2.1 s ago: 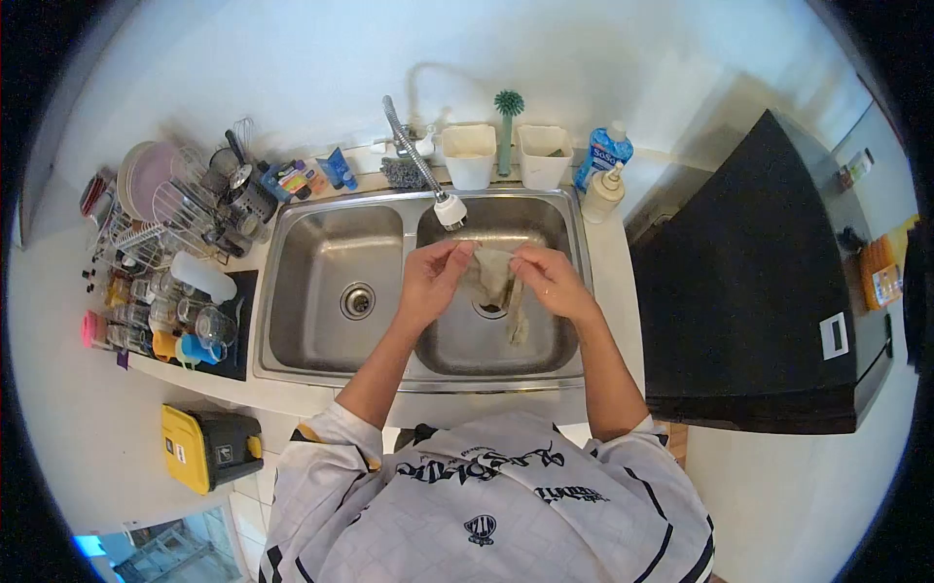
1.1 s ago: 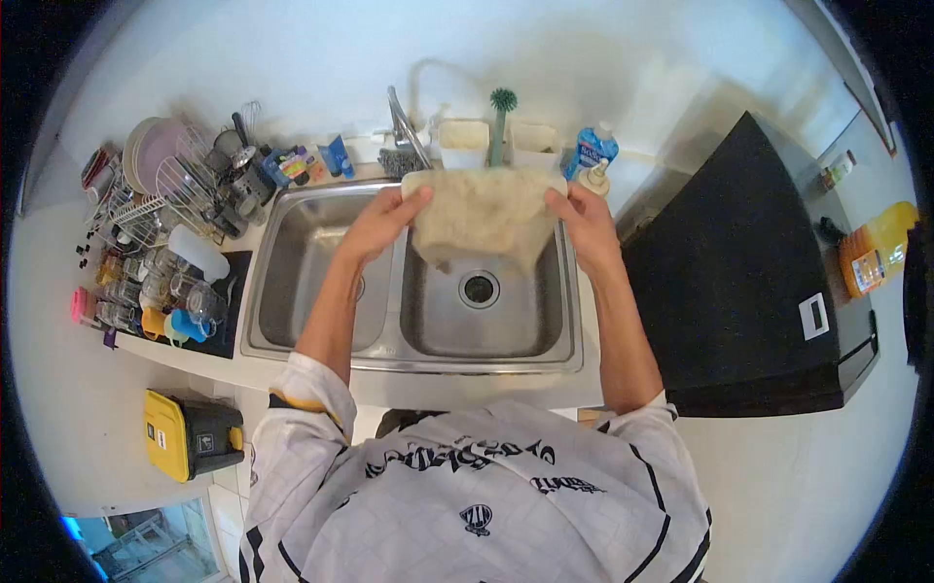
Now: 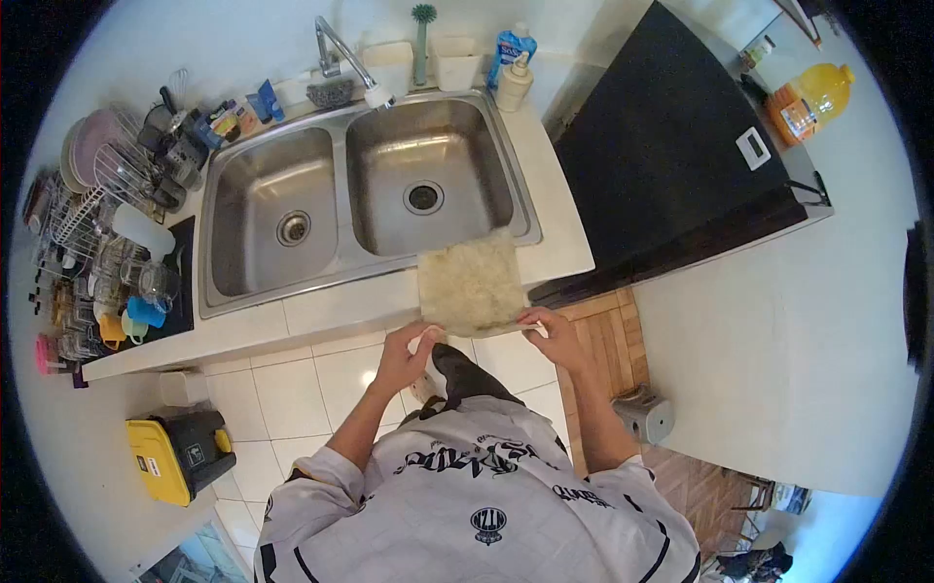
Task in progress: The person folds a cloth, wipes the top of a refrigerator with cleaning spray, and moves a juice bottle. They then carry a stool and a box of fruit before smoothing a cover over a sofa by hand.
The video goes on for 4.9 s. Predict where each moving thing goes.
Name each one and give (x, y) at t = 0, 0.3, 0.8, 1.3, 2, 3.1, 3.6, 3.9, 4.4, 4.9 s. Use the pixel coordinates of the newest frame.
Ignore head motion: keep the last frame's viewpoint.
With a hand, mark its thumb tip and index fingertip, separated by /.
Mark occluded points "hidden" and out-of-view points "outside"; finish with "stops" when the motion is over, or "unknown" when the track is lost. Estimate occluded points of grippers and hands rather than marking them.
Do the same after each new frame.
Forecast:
beige cloth: (470, 284) (472, 297) (471, 268) (468, 271) (475, 263) (578, 265) (592, 251) (595, 254) (554, 220) (527, 260)
left hand: (432, 330)/(434, 325) (434, 351)/(435, 348) (426, 242)/(418, 245) (437, 246)/(432, 240) (426, 250)/(424, 245) (498, 265)/(511, 250) (505, 256)/(517, 247) (508, 253)/(519, 238) (499, 248)/(508, 236) (482, 305)/(493, 290)
right hand: (529, 332)/(525, 319) (525, 350)/(521, 340) (510, 248)/(521, 252) (510, 237)/(515, 229) (522, 246)/(528, 238) (636, 253)/(646, 249) (649, 251)/(662, 248) (652, 250)/(660, 245) (609, 238)/(612, 234) (574, 292)/(575, 287)

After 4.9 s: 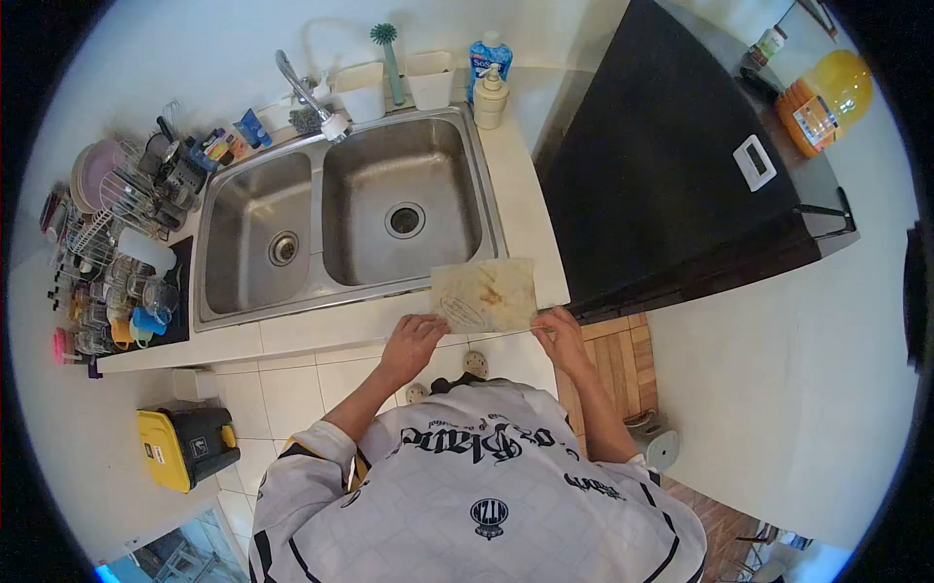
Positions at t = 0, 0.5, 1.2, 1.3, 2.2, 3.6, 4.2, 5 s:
beige cloth: (483, 296) (480, 303) (471, 351) (471, 346) (533, 283) (514, 169) stops
left hand: (432, 341)/(444, 327) (430, 343)/(438, 335) (459, 324)/(469, 316) (460, 328)/(469, 318) (502, 279)/(518, 271) (458, 280)/(457, 264) (398, 330)/(397, 323) (381, 364)/(380, 359)
right hand: (536, 331)/(538, 325) (535, 335)/(537, 329) (495, 328)/(485, 312) (483, 332)/(475, 309) (551, 285)/(547, 270) (529, 166)/(525, 153) (502, 146)/(501, 132) (475, 101)/(505, 86)

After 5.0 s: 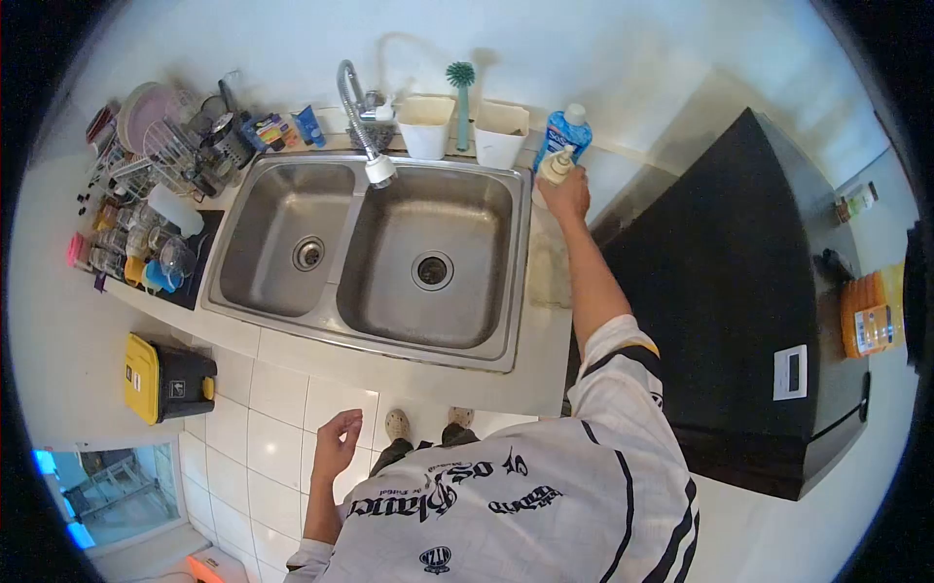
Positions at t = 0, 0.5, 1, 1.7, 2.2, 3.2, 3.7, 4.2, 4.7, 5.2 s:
beige cloth: (549, 271) (547, 270) (551, 272) (550, 269) (509, 339) (365, 457) (344, 493) (400, 457) (479, 414) (543, 252)
left hand: (359, 422)/(360, 415) (345, 425)/(346, 418) (348, 418)/(350, 411) (359, 418)/(360, 410) (454, 365)/(452, 343) (321, 455)/(315, 439) (299, 490)/(300, 456) (364, 450)/(391, 440) (463, 387)/(476, 382) (528, 238)/(524, 221)
right hand: (537, 181)/(574, 171) (541, 249)/(555, 240) (555, 232)/(551, 229) (535, 263)/(544, 242) (545, 334)/(524, 317) (369, 475)/(390, 469) (388, 524)/(397, 522) (420, 480)/(406, 455) (496, 428)/(497, 417) (554, 268)/(562, 268)

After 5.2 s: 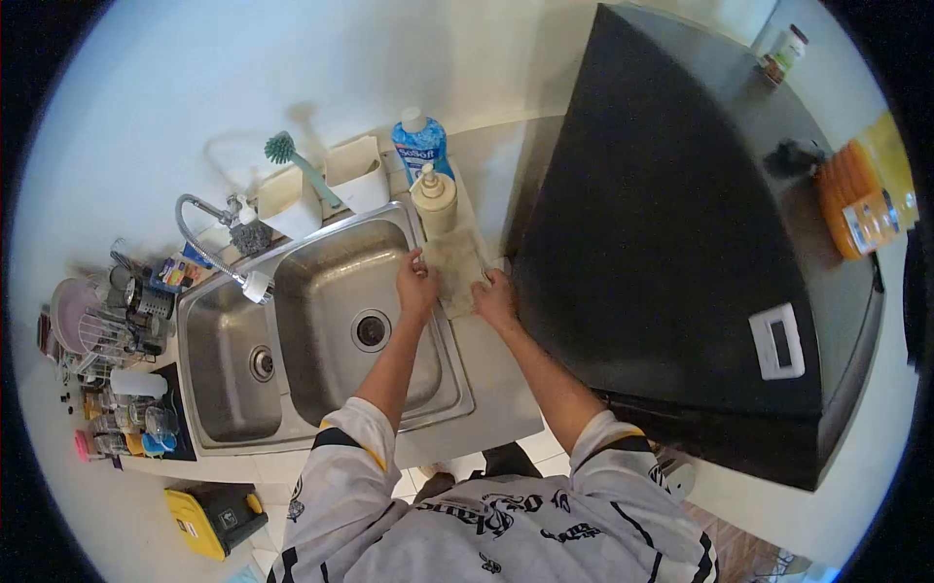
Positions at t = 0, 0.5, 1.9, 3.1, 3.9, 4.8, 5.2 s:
beige cloth: (457, 271) (466, 283) stops
blue cleaner spray bottle: hidden hidden hidden (877, 202) hidden (425, 340) (369, 383)
left hand: (433, 267)/(422, 251) (445, 275)/(435, 254) (506, 414)/(499, 393) (524, 407)/(513, 396) (770, 493)/(808, 450) (452, 377)/(402, 343) (397, 402)/(363, 386)
right hand: (474, 284)/(483, 278) (483, 294)/(495, 286) (782, 508)/(784, 497) (887, 182)/(878, 173) unknown

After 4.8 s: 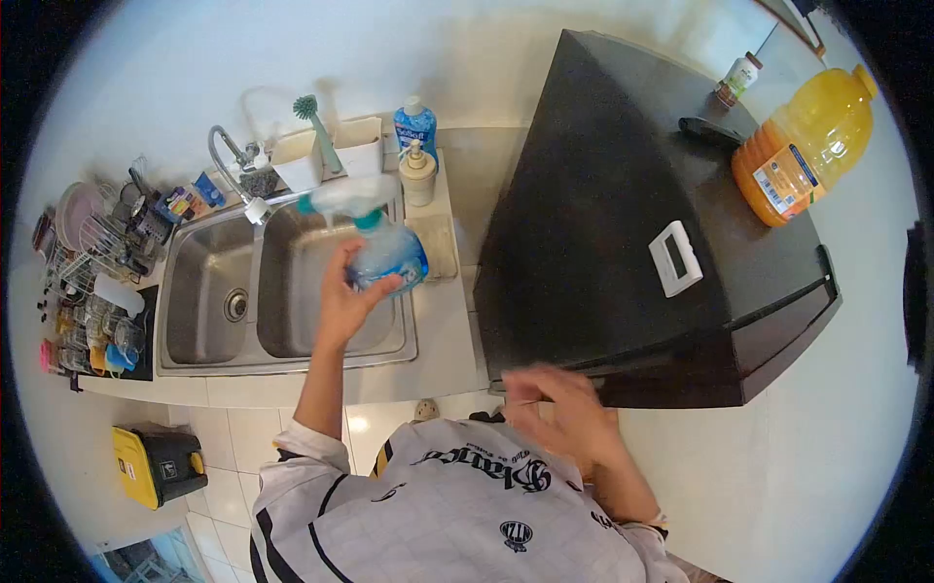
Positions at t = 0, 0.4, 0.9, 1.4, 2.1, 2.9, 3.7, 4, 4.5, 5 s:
beige cloth: (435, 248) (429, 245) (434, 292) stops
blue cleaner spray bottle: (382, 245) (330, 291) (363, 250) (431, 214) stops
cream soap pump dispenser: (417, 175) (417, 175) (417, 175) (417, 175) (418, 167) (324, 222) (355, 197) (403, 166) (415, 167) (415, 168)
left hand: (398, 279)/(365, 246) (349, 315)/(324, 295) (374, 277)/(354, 251) (436, 238)/(419, 210) (416, 184)/(398, 153) (338, 233)/(314, 207) (367, 212)/(341, 182) (411, 178)/(394, 152) (416, 179)/(403, 149) (420, 239)/(411, 215)
right hand: (510, 419)/(512, 388) (422, 280)/(424, 271) (424, 325)/(426, 317) (453, 373)/(459, 342) (453, 365)/(461, 335) (425, 219)/(443, 193) (426, 222)/(445, 193) (452, 308)/(472, 268) (470, 360)/(484, 327) (439, 358)/(450, 331)

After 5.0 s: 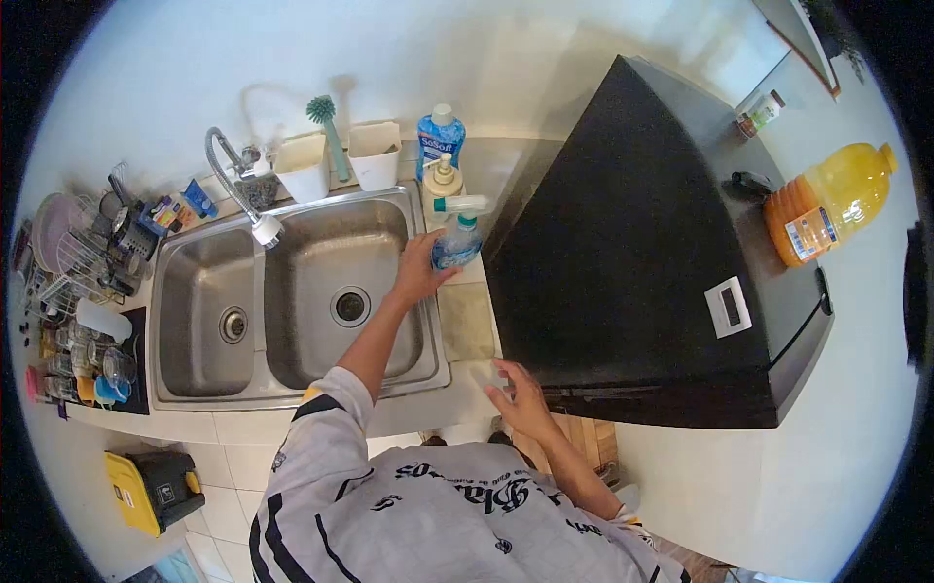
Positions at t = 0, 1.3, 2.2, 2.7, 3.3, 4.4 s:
large orange juice bottle: (827, 206) (827, 206) (827, 206) (827, 206) (808, 188) (742, 89)
long black handheld tool: (750, 187) (750, 187) (750, 187) (750, 187) hidden (785, 213)
left hand: (452, 261)/(442, 235) (484, 321)/(481, 301) (546, 355)/(533, 332) (774, 288)/(780, 254) (845, 257)/(847, 189) (817, 184)/(810, 108)
right hand: (489, 390)/(496, 361) (530, 420)/(540, 397) (862, 320)/(883, 291) (869, 220)/(852, 198) (772, 185)/(766, 158) (805, 224)/(807, 220)

